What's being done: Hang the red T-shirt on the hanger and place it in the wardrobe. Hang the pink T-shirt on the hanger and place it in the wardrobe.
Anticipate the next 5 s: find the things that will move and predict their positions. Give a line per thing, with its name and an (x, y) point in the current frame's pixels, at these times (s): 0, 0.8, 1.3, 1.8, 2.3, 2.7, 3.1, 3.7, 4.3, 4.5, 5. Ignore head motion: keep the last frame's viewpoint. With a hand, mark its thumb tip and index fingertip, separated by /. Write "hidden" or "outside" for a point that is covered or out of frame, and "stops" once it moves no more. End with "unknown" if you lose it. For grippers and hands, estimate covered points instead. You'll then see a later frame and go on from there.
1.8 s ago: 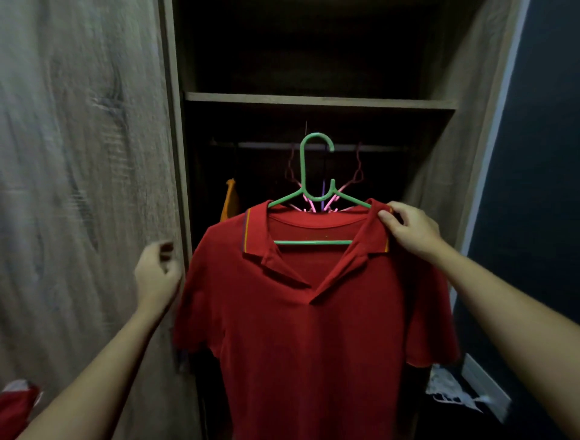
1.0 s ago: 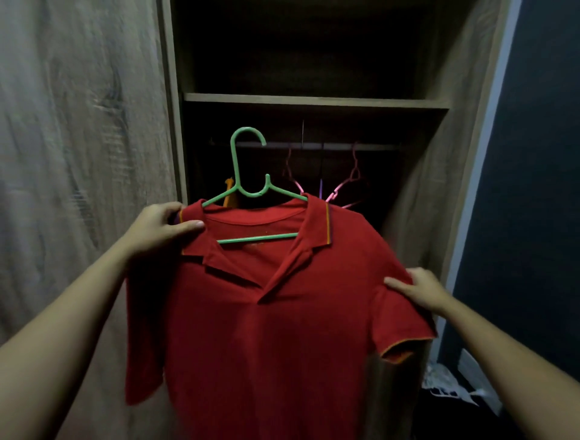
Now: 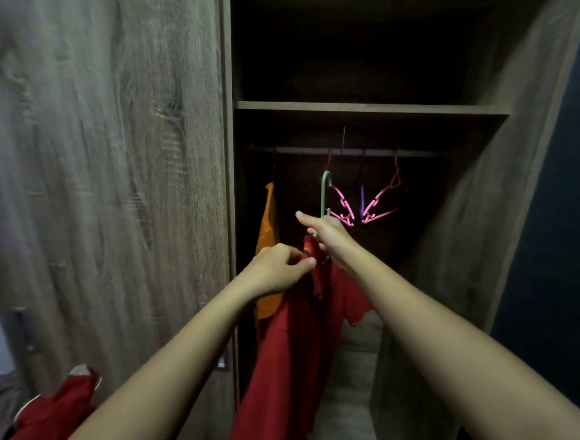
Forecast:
red polo shirt with orange trim: (295, 345) (328, 250) (316, 244) (315, 254) (316, 230) stops
green plastic hanger: (324, 210) (313, 173) (302, 161) (301, 161) hidden hidden hidden hidden hidden hidden hidden
left hand: (306, 256)/(300, 255) (262, 211)/(253, 193) (279, 205)/(270, 186) (278, 198)/(264, 182) (188, 260)/(189, 251) outside outside outside outside outside (134, 286)/(125, 295)
right hand: (293, 217)/(302, 224) (310, 187)/(306, 190) (295, 176)/(294, 185) (295, 178)/(297, 172) (225, 237)/(222, 235) (70, 363)/(74, 364) outside/(1, 426) outside outside outside (187, 289)/(190, 288)

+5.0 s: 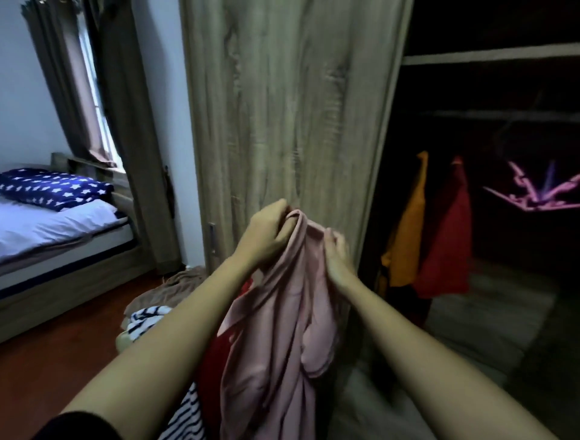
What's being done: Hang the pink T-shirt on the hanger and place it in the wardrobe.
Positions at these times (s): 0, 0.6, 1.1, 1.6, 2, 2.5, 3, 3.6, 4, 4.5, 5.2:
pink polo shirt: (281, 331) (411, 354) (431, 355) (452, 351) (451, 356) (470, 368) (520, 345) outside outside outside (545, 403)
pink plastic hanger: (517, 177) (517, 177) (517, 177) (517, 177) (517, 177) (517, 177) (517, 177) (524, 165) (514, 161) (503, 159) (447, 210)
left hand: (301, 215)/(292, 221) (369, 187)/(359, 193) (369, 234)/(376, 230) (372, 219)/(369, 215) (382, 220)/(380, 212) (395, 228)/(400, 222) (443, 207)/(443, 217) (525, 162)/(515, 178) (526, 163)/(516, 168) (509, 170)/(512, 167) (399, 224)/(405, 228)
right hand: (333, 230)/(333, 232) (415, 300)/(411, 275) (525, 257)/(505, 249) (536, 269)/(531, 256) (542, 287)/(551, 266) (562, 279)/(548, 272) outside outside outside outside outside

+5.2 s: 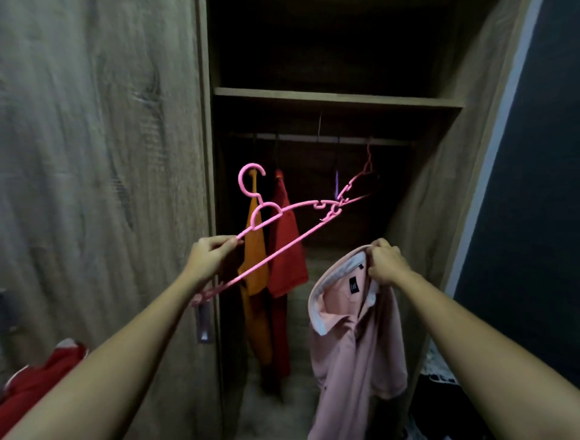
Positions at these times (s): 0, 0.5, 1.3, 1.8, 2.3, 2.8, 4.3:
pink polo shirt: (353, 349) (360, 361) (370, 337) (361, 354) (347, 354) (330, 347) (305, 344)
pink plastic hanger: (268, 222) (315, 280) (333, 213) (379, 244) (336, 243) (336, 237) (309, 240)
left hand: (233, 242)/(240, 244) (273, 285)/(276, 292) (309, 320)/(309, 294) (260, 287)/(275, 281) (307, 265)/(307, 252) (288, 248)/(277, 242) (260, 242)/(247, 258)
right hand: (371, 267)/(369, 256) (341, 273)/(326, 258) (350, 215)/(368, 220) (399, 243)/(404, 251) (353, 239)/(368, 252) (361, 224)/(371, 231) (358, 242)/(362, 251)

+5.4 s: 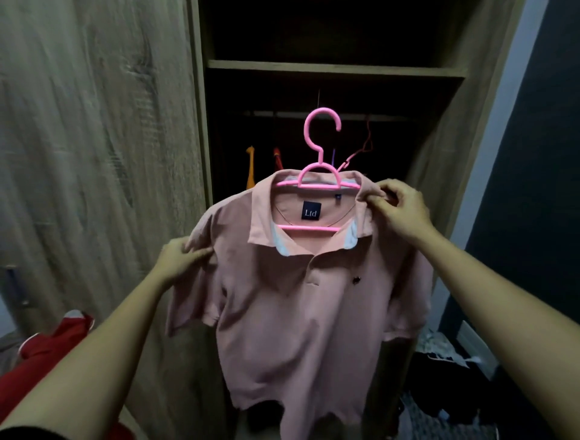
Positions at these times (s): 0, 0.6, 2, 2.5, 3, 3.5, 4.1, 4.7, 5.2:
pink polo shirt: (304, 299) (300, 306) (312, 312) (325, 244) (318, 214) (293, 217) (291, 223) (288, 227) (308, 230)
pink plastic hanger: (319, 185) (298, 201) (325, 202) (316, 166) (309, 132) (293, 124) (292, 134) (293, 140) (293, 140)
left hand: (203, 249)/(198, 255) (262, 212)/(257, 208) (286, 192)/(270, 178) (289, 170)/(273, 153) (277, 170)/(273, 155) (279, 169)/(277, 151) (290, 151)/(279, 141) (296, 165)/(292, 146) (308, 166)/(297, 150)
right hand: (370, 198)/(367, 193) (346, 211)/(347, 202) (306, 222)/(308, 215) (311, 178)/(309, 183) (297, 137)/(306, 140) (288, 132)/(290, 138) (285, 145)/(286, 154) (313, 177)/(323, 178) (326, 166)/(335, 164)

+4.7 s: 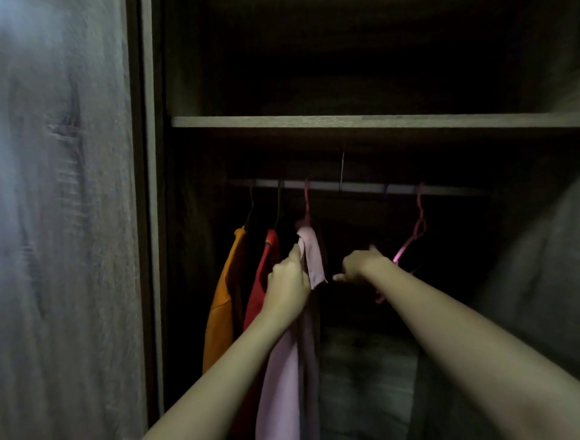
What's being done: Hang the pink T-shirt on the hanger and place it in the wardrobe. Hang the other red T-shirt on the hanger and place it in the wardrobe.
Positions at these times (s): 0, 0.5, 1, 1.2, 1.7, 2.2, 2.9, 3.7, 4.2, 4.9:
pink polo shirt: (286, 363) (317, 378) (270, 398) stops
left hand: (302, 263)/(298, 232) (320, 266)/(304, 239) (70, 420)/(79, 385) outside outside outside outside/(34, 439) outside/(143, 394) outside outside
right hand: (333, 275)/(350, 273) (353, 263)/(367, 258) (124, 375)/(135, 381) outside outside outside outside outside outside outside

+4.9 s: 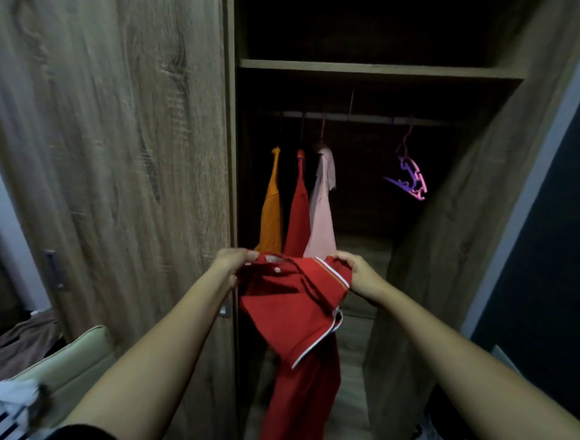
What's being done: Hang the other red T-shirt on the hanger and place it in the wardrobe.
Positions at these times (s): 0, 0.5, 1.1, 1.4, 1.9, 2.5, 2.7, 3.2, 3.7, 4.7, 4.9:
red polo shirt with white trim: (299, 331) (273, 349) (282, 348) (291, 353) (298, 353) (326, 319) (348, 314) (410, 277) (415, 255) (379, 311) (368, 322)
purple plastic hanger: (407, 175) (407, 175) (407, 175) (407, 175) (407, 175) (407, 175) (407, 175) (407, 175) (405, 162) (315, 205) (290, 216)
left hand: (256, 257)/(256, 251) (295, 252)/(292, 239) (218, 245)/(224, 244) (247, 253)/(256, 247) (258, 247)/(262, 243) (291, 228)/(291, 233) (312, 240)/(311, 248) (369, 147)/(362, 148) (379, 156)/(375, 158) (266, 230)/(263, 240) (246, 245)/(249, 252)
right hand: (333, 281)/(325, 269) (320, 301)/(325, 290) (352, 265)/(335, 269) (358, 272)/(342, 256) (374, 277)/(371, 265) (391, 236)/(379, 228) (404, 243)/(392, 233) (417, 213)/(408, 203) (440, 216)/(422, 206) (404, 236)/(393, 218) (393, 244)/(385, 224)

